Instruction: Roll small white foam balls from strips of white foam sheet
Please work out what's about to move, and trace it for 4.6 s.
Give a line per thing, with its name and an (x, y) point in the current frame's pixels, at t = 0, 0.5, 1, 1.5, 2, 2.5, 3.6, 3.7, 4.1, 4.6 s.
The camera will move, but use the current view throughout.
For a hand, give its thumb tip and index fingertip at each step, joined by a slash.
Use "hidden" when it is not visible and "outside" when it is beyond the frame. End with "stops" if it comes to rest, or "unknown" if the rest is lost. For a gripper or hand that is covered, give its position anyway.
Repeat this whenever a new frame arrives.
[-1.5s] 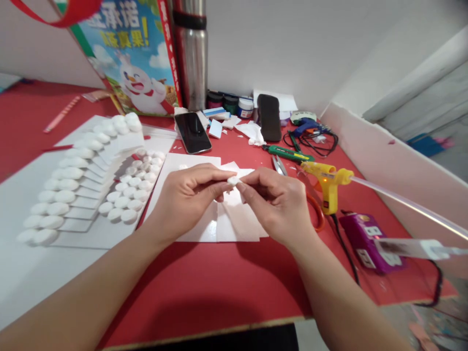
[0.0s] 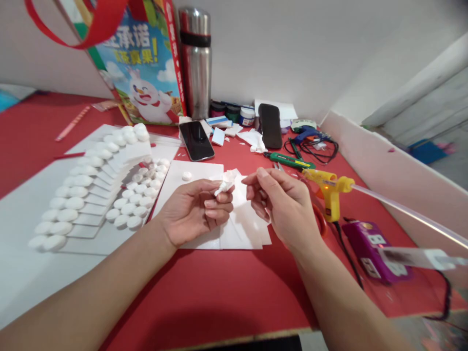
small white foam piece: (225, 183) (228, 190) (236, 191) (243, 193) (235, 187) (235, 186) (233, 189) (236, 189) (226, 181) (237, 188)
left hand: (221, 187)/(229, 187) (225, 192)/(233, 195) (234, 194)/(240, 198) (237, 194)/(251, 186) (236, 193)/(247, 186) (238, 192)/(248, 186) (236, 191)/(241, 184) (238, 191)/(241, 184) (230, 187)/(233, 186) (237, 189)/(239, 192)
right hand: (260, 168)/(249, 184) (233, 196)/(239, 188) (252, 172)/(249, 190) (247, 177)/(243, 192) (242, 189)/(245, 191) (237, 190)/(245, 197) (242, 194)/(237, 196) (239, 195)/(239, 196) (245, 188)/(247, 190) (238, 192)/(244, 193)

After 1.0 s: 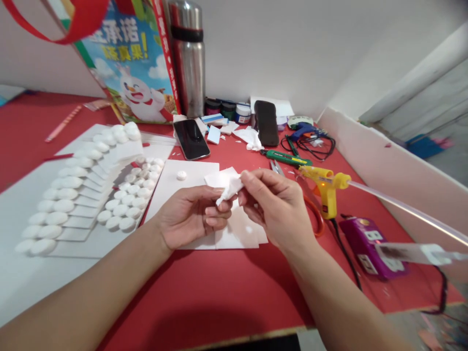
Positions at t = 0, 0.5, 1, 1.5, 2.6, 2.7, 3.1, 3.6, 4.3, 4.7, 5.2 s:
small white foam piece: (230, 190) (237, 192) (228, 186) (229, 185) (227, 188) (230, 188) (219, 180) (231, 187) stops
left hand: (228, 193)/(234, 197) (231, 193)/(245, 185) (230, 192)/(241, 184) (232, 191)/(242, 185) (230, 190)/(235, 183) (232, 190)/(236, 183) (223, 186)/(227, 185) (231, 188)/(233, 191) (230, 189)/(236, 189) (232, 189)/(237, 189) (227, 188)/(237, 185)
right hand: (245, 170)/(242, 189) (241, 175)/(237, 191) (234, 188)/(239, 190) (230, 189)/(239, 196) (237, 193)/(232, 195) (234, 194)/(233, 195) (239, 187)/(241, 188) (232, 191)/(238, 192) (243, 172)/(240, 192) (233, 191)/(237, 199) (235, 181)/(234, 194)

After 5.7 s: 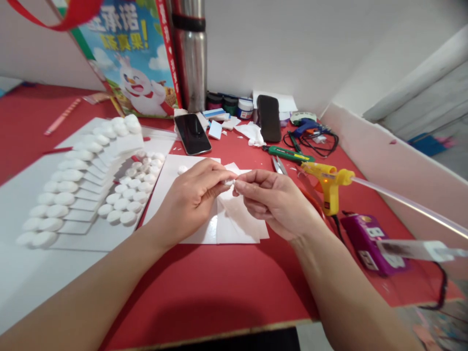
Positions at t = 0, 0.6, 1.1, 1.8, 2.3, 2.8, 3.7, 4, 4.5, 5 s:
small white foam piece: (230, 181) (232, 184) (232, 183) (228, 184) (230, 180) (235, 182) (222, 170) (232, 181) (238, 185) (238, 189)
left hand: (230, 184)/(243, 180) (233, 185)/(239, 183) (231, 186)/(237, 181) (232, 188)/(238, 182) (233, 184)/(231, 179) (223, 189)/(234, 177) (228, 174)/(229, 172) (234, 185)/(236, 180) (237, 192)/(239, 191) (238, 193)/(240, 190)
right hand: (235, 182)/(240, 186) (237, 188)/(239, 192) (238, 188)/(238, 191) (238, 190)/(234, 190) (240, 189)/(237, 184) (249, 178)/(248, 182) (256, 178)/(254, 181) (240, 185)/(240, 174) (246, 175)/(248, 180) (252, 174)/(252, 178)

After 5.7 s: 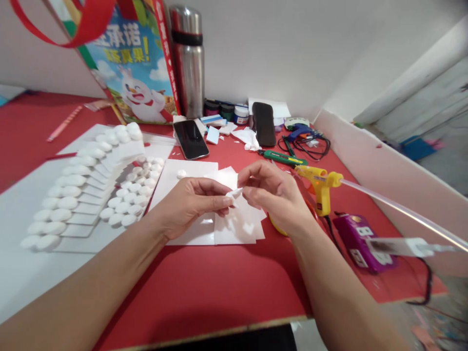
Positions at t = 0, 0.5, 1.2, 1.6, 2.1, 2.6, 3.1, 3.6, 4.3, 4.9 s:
small white foam piece: (233, 196) (231, 197) (227, 194) (228, 190) (224, 189) (223, 185) (208, 167) (211, 171) (215, 175) (216, 172)
yellow hot glue gun: (320, 183) (320, 183) (320, 183) (320, 183) (316, 181) (300, 178) (271, 172) (261, 187) stops
left hand: (238, 202)/(235, 197) (237, 203)/(233, 196) (235, 199)/(230, 194) (234, 196)/(227, 191) (227, 191)/(226, 193) (231, 192)/(222, 182) (212, 172)/(206, 167) (219, 176)/(213, 166) (222, 179)/(215, 169) (218, 173)/(214, 169)
right hand: (243, 189)/(243, 184) (235, 194)/(239, 196) (228, 188)/(239, 201) (240, 192)/(249, 204) (315, 193)/(322, 204) unknown

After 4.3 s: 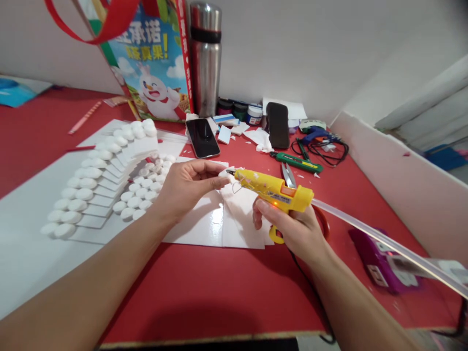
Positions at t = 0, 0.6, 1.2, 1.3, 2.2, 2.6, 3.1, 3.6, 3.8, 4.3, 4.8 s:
yellow hot glue gun: (274, 192) (276, 192) (277, 193) (276, 193) (282, 189) (287, 191) (276, 194) (278, 192) (278, 191) (276, 193) (286, 188)
right hand: (257, 201)/(259, 222) (258, 202)/(260, 223) (259, 201)/(260, 220) (258, 201)/(260, 220) (264, 199)/(269, 221) (267, 200)/(268, 215) (257, 201)/(264, 221) (259, 201)/(265, 220) (260, 200)/(266, 219) (259, 201)/(265, 221) (266, 196)/(268, 212)

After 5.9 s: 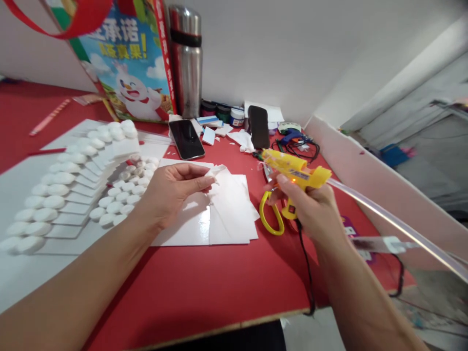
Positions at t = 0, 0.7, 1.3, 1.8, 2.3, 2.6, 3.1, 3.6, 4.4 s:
small white foam piece: (215, 175) (217, 177) (219, 179) (220, 181) (223, 186) stops
yellow hot glue gun: (295, 175) (311, 187) stops
left hand: (218, 179)/(209, 173) (223, 183)/(215, 176) (224, 185)/(218, 179) (225, 188)/(219, 181) (229, 194)/(224, 188) stops
right hand: (278, 177)/(273, 187) (294, 186)/(298, 191) (305, 221)/(307, 208) (238, 171)/(230, 172) (226, 186)/(226, 184) stops

